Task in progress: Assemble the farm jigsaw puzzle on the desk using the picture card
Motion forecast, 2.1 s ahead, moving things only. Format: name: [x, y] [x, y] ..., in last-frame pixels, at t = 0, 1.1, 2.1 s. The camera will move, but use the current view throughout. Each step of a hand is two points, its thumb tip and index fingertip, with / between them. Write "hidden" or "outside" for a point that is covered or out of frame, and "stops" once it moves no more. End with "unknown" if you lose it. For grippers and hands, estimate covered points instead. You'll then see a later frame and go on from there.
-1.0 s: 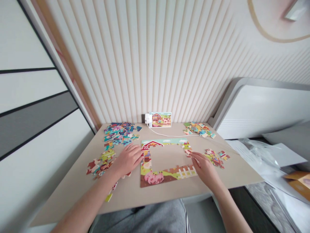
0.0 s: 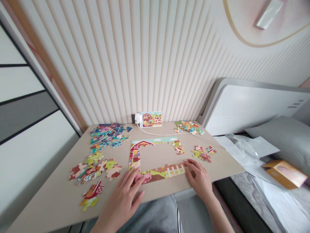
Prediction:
left hand: [141, 192]/[146, 177] [134, 189]/[141, 176] [120, 184]/[126, 179]
right hand: [188, 169]/[185, 164] [199, 151]/[201, 149] unknown

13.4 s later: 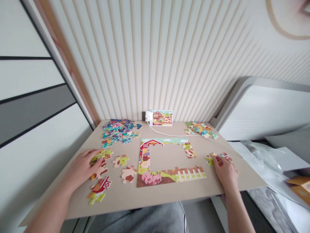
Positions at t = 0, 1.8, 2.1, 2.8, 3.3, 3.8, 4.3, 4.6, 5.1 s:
right hand: [214, 158]/[216, 157] [221, 167]/[223, 162] [225, 164]/[226, 161] [203, 177]/[202, 166] [203, 177]/[201, 168] stops

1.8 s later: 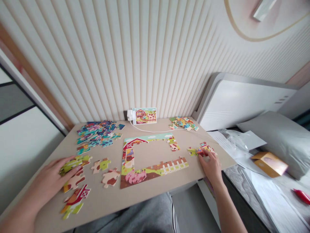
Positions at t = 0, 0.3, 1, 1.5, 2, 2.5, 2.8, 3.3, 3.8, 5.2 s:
left hand: [77, 165]/[75, 157] [78, 165]/[76, 155] [78, 165]/[76, 156] [79, 165]/[77, 155] [77, 163]/[76, 155] [77, 163]/[75, 155] [76, 162]/[75, 155] [79, 164]/[78, 154] [82, 166]/[83, 155] [73, 185]/[79, 171]
right hand: [201, 155]/[203, 150] [205, 152]/[206, 149] [186, 167]/[185, 157] [186, 167]/[184, 159] stops

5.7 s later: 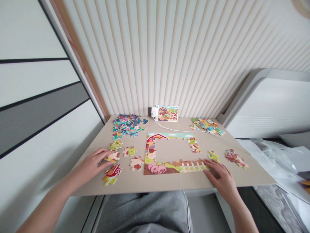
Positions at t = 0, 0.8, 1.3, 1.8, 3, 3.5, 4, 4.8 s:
cow-patterned edge puzzle piece: [113, 157] [178, 163] [202, 152] [198, 154] stops
left hand: [112, 162]/[115, 154] [177, 179]/[185, 173] [173, 180]/[175, 171] [168, 178]/[172, 170] [152, 167]/[154, 157] stops
right hand: [206, 171]/[205, 163] [184, 168]/[180, 159] [207, 150]/[204, 148] [205, 153]/[199, 150] [201, 155]/[198, 153] [199, 155]/[198, 152] [201, 158]/[197, 155] [199, 159]/[195, 153]

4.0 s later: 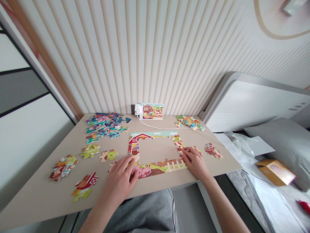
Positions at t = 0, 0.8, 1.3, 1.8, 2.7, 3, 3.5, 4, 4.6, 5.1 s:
red barn puzzle piece: [88, 181] [88, 181] [88, 181] [88, 181] [88, 181] [88, 181] [88, 181] [88, 181] [83, 178] [135, 130]
left hand: [135, 170]/[138, 159] [135, 171]/[138, 160] [132, 174]/[134, 159] [135, 154]/[136, 143] [126, 160]/[130, 152] [124, 181]/[131, 170] [114, 184]/[124, 172] [85, 191]/[90, 172] [88, 181]/[83, 176] [136, 132]/[132, 127]
right hand: [185, 155]/[181, 152] [183, 156]/[179, 150] [181, 154]/[176, 150] [177, 142]/[174, 136] [192, 142]/[189, 139] [201, 149]/[199, 146] [193, 153]/[194, 147] [194, 153]/[194, 148] [196, 151]/[196, 144] [141, 136]/[138, 134]

